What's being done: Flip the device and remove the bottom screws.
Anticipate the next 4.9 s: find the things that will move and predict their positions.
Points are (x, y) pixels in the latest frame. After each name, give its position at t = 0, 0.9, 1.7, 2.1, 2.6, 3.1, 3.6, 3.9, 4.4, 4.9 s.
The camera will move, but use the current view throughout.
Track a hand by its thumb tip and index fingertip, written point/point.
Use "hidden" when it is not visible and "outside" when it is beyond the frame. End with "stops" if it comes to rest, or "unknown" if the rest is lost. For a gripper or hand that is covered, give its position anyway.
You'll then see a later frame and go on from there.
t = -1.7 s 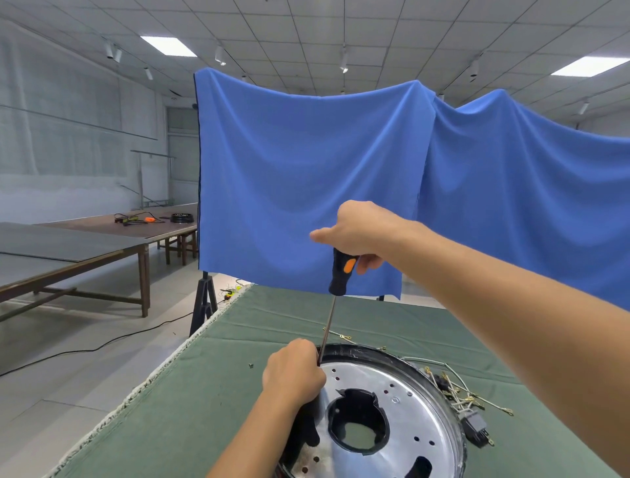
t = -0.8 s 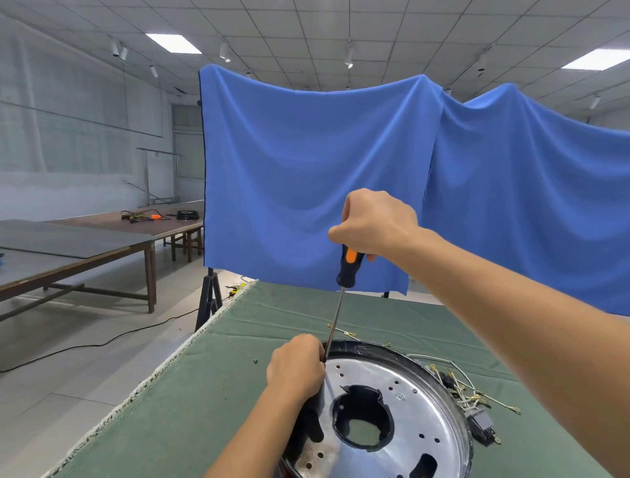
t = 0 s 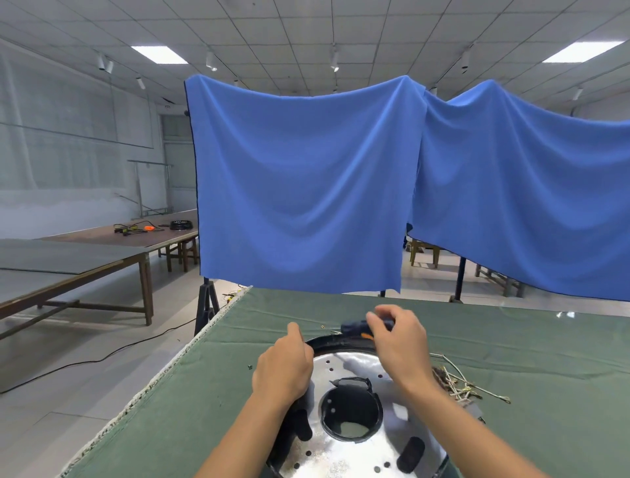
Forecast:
black and orange screwdriver: (348, 328) (334, 351) (333, 349) (334, 349) (362, 321) (372, 326) (355, 314) (369, 301) (361, 307) (359, 308)
round red cooker with metal plate: (358, 412) (358, 412) (358, 412) (358, 412) (353, 429) (368, 433) (360, 453) (353, 432) (353, 427) (356, 422)
left hand: (299, 340)/(296, 345) (242, 363)/(239, 374) (240, 350)/(231, 370) (255, 334)/(245, 352) (274, 363)/(277, 366) (305, 357)/(302, 356) (295, 371)/(285, 374) (283, 358)/(283, 357) (321, 366)/(323, 353) (319, 362)/(323, 352)
right hand: (369, 312)/(370, 311) (340, 372)/(347, 354) (340, 373)/(348, 354) (338, 370)/(348, 354) (379, 322)/(385, 315) (388, 309)/(402, 307) (367, 292)/(383, 290) (382, 264)/(400, 266) (363, 260)/(381, 260) (358, 261)/(376, 260)

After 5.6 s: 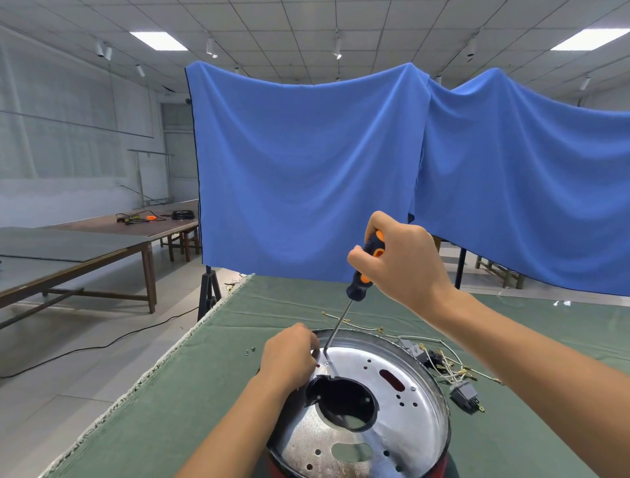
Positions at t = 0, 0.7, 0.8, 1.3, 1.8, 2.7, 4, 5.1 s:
black and orange screwdriver: (356, 292) (324, 269) (326, 269) (346, 265) (347, 267) (331, 267) (344, 268) (350, 266)
small screw: hidden (324, 354) (326, 353) (333, 348) stops
left hand: (311, 347)/(320, 346) (321, 341)/(319, 330) (325, 341)/(322, 327) (323, 340)/(325, 331) (337, 343)/(325, 338) (322, 341)/(327, 337) stops
right hand: (358, 248)/(375, 247) (305, 215)/(325, 217) (313, 209)/(328, 216) (335, 231)/(350, 233) (344, 221)/(357, 233) (330, 229)/(330, 233) (340, 225)/(340, 223) (341, 209)/(361, 224)

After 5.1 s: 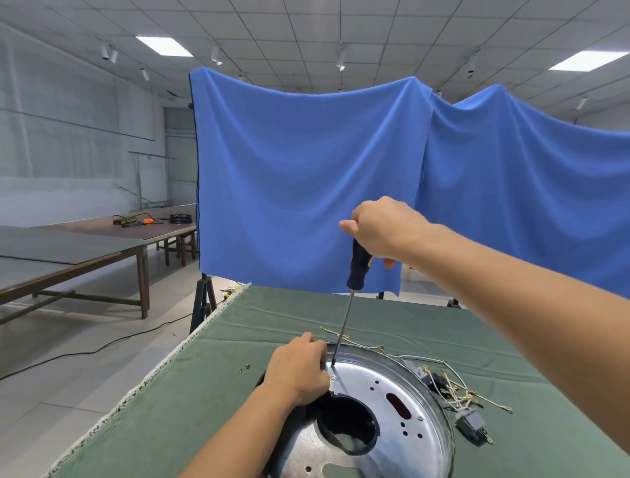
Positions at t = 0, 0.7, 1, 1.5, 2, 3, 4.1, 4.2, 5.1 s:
black and orange screwdriver: (354, 284) (352, 285) (351, 285) (351, 286) (344, 284) (389, 285) (352, 340) (350, 341) (338, 343)
left hand: (323, 362)/(325, 357) (330, 361)/(333, 352) (327, 360)/(335, 352) (323, 364)/(330, 357) (332, 359)/(332, 353) (324, 347)/(324, 351) (309, 321)/(308, 336) (307, 321)/(310, 329) (242, 362)/(251, 366)
right hand: (346, 223)/(367, 240) (331, 226)/(351, 241) (337, 236)/(352, 246) (345, 232)/(348, 233) (333, 248)/(336, 239) (414, 231)/(421, 240) (368, 327)/(378, 334) (358, 334)/(370, 339) (344, 349)/(354, 350)

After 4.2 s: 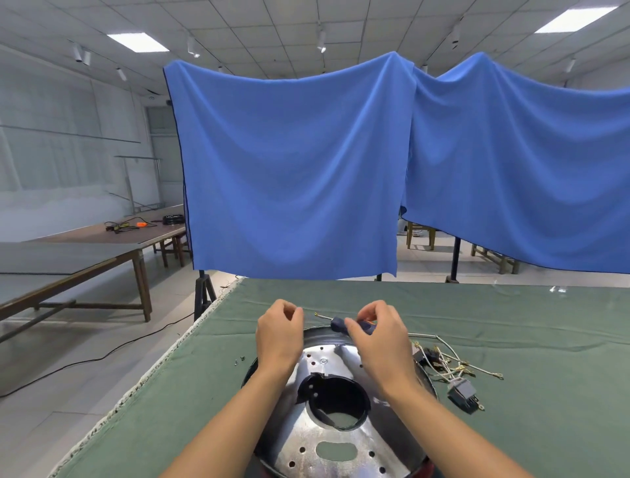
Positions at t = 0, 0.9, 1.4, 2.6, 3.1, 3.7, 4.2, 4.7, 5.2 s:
black and orange screwdriver: (339, 324) (326, 327) (326, 328) (336, 327) (376, 287) (419, 291) (440, 293) stops
left hand: (296, 309)/(300, 316) (236, 354)/(245, 357) (231, 360)/(236, 357) (286, 327)/(298, 327) (353, 303)/(344, 275) (403, 331)/(405, 329) (383, 369)/(405, 372) (378, 368)/(413, 375) (377, 369)/(416, 376)
right hand: (346, 316)/(358, 320) (334, 332)/(343, 332) (332, 338)/(340, 334) (347, 332)/(350, 325) (391, 277)/(405, 270) (407, 228)/(423, 225) (433, 225)/(439, 225) (430, 226)/(438, 228) (436, 226)/(446, 232)

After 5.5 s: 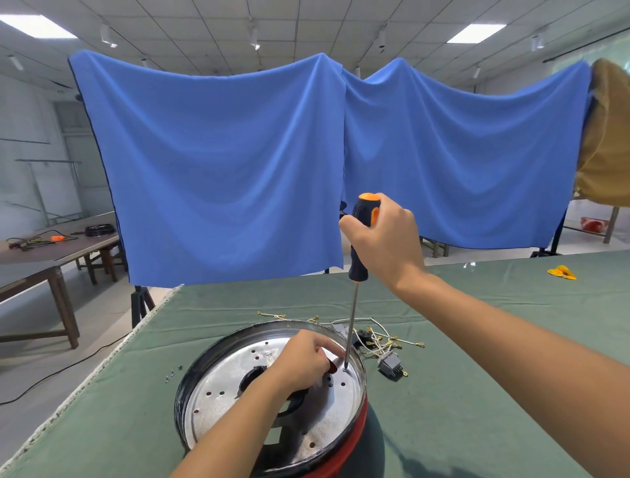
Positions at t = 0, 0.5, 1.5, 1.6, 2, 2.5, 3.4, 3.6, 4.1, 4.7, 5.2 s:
black and orange screwdriver: (357, 276) (347, 271) (347, 272) (346, 272) (341, 271) (342, 274) (335, 274) (339, 273) (331, 274) (333, 272) (340, 274)
left hand: (313, 355)/(348, 357) (325, 360)/(349, 360) (339, 365)/(356, 363) (328, 366)/(352, 366) stops
right hand: (345, 217)/(357, 221) (329, 221)/(341, 226) (321, 202)/(352, 205) (330, 202)/(351, 206) (317, 235)/(344, 235) (325, 241)/(338, 240) (325, 233)/(324, 230) (319, 216)/(336, 225) (312, 225)/(310, 222) (286, 215)/(326, 223) (305, 205)/(320, 208)

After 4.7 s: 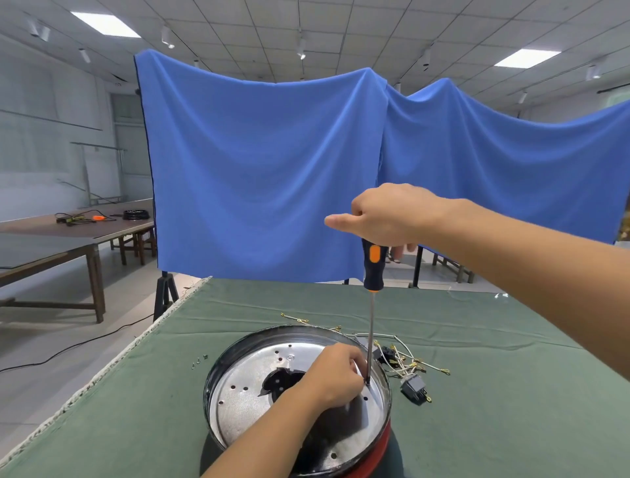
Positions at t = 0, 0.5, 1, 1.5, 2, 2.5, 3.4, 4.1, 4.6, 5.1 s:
black and orange screwdriver: (373, 285) (379, 287) (382, 286) (373, 284) (380, 286) (365, 285) (382, 242) (287, 317) (275, 339) (275, 340)
left hand: (351, 374)/(368, 376) (352, 374)/(370, 375) (353, 374)/(369, 374) (352, 374)/(368, 375) (353, 374)/(369, 375) (352, 379)/(367, 379) (358, 365)/(362, 372) (255, 329)/(255, 326) (200, 342)/(208, 334) (206, 357)/(203, 355)
right hand: (333, 222)/(372, 236) (353, 215)/(366, 219) (380, 238)/(375, 236) (347, 231)/(360, 241) (354, 218)/(380, 231) (354, 234)/(351, 235) (388, 208)/(407, 201) (301, 310)/(309, 307) (279, 357)/(286, 339) (275, 356)/(286, 338)

